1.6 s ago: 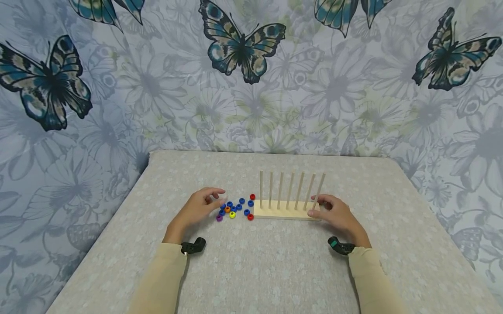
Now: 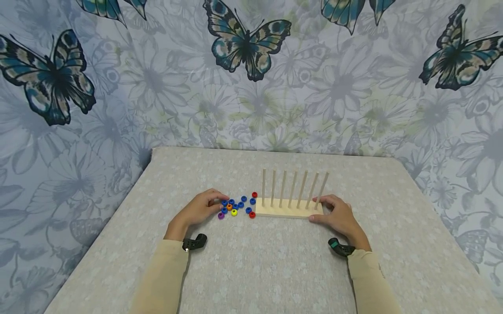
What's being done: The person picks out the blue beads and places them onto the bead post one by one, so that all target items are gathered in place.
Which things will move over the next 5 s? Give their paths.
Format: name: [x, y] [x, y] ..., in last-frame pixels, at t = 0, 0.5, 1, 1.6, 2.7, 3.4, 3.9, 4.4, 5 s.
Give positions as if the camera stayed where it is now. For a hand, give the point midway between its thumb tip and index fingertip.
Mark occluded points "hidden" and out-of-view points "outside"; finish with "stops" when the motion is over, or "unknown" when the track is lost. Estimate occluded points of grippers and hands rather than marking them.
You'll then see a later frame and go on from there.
blue bead: [225, 202] [225, 202] [222, 196] [224, 183] [239, 155] [250, 156] [260, 162] [263, 164] [264, 167]
left hand: [220, 203] [220, 203] [217, 197] [220, 185] [234, 156] [247, 156] [256, 162] [260, 165] [261, 167]

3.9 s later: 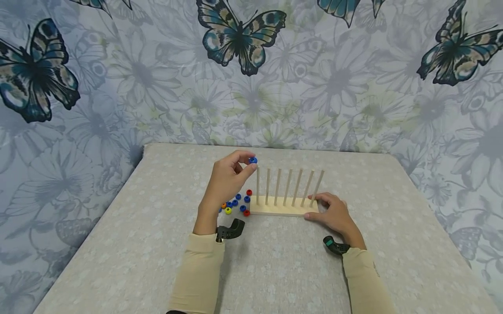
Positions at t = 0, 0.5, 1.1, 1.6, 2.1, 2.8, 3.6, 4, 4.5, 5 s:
blue bead: [253, 160] [256, 162] [257, 165] [258, 168] [258, 169] [258, 203] stops
left hand: [250, 161] [253, 163] [255, 165] [254, 168] [255, 169] [255, 168] [243, 161] [235, 163] [221, 171] [214, 183]

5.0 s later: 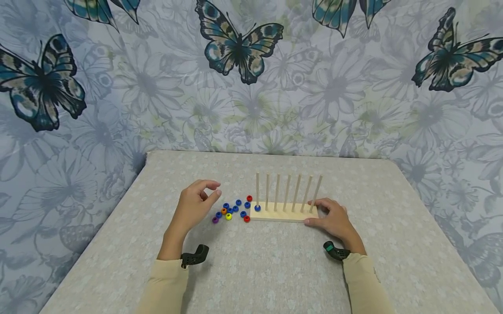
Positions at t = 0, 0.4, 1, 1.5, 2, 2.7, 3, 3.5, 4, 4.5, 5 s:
blue bead: [219, 215] [219, 215] hidden hidden [218, 213] [218, 213] [218, 213] [218, 213] [219, 212] [217, 209] [215, 203]
left hand: [214, 189] [216, 200] [216, 207] [216, 208] [216, 213] [216, 213] [216, 214] [215, 215] [216, 214] [214, 209] [212, 203]

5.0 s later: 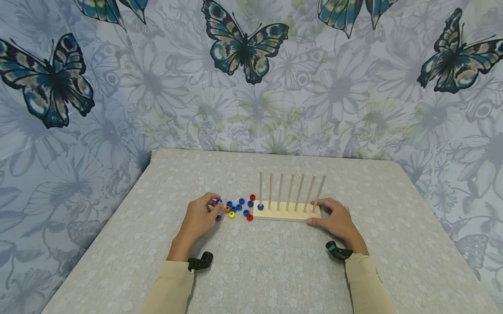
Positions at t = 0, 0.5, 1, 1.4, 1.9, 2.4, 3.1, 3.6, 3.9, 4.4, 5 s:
blue bead: [219, 201] [215, 196] [217, 192] [217, 186] [219, 173] [221, 166] [226, 156] [235, 156] [245, 158] [251, 162] [258, 165]
left hand: [215, 201] [211, 196] [213, 192] [213, 185] [215, 173] [217, 164] [223, 155] [233, 155] [242, 158] [248, 162] [255, 166]

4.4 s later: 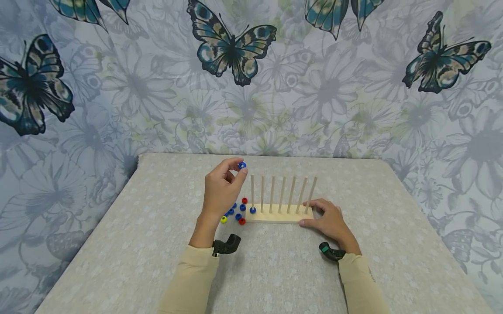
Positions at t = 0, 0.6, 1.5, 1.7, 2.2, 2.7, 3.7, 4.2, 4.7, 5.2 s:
blue bead: [242, 165] [249, 169] [251, 171] [252, 172] [252, 173] [252, 174] [253, 176] [253, 207] stops
left hand: [239, 165] [245, 169] [248, 171] [249, 172] [250, 173] [250, 174] [250, 176] [248, 175] [244, 172] [239, 170]

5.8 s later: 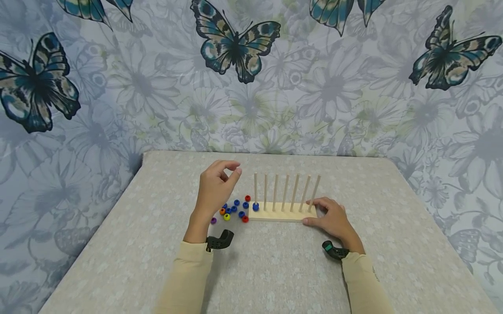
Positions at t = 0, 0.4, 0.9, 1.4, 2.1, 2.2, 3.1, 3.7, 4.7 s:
left hand: [234, 168] [229, 174] [223, 182] [217, 191] [216, 199] [216, 200] [220, 204] stops

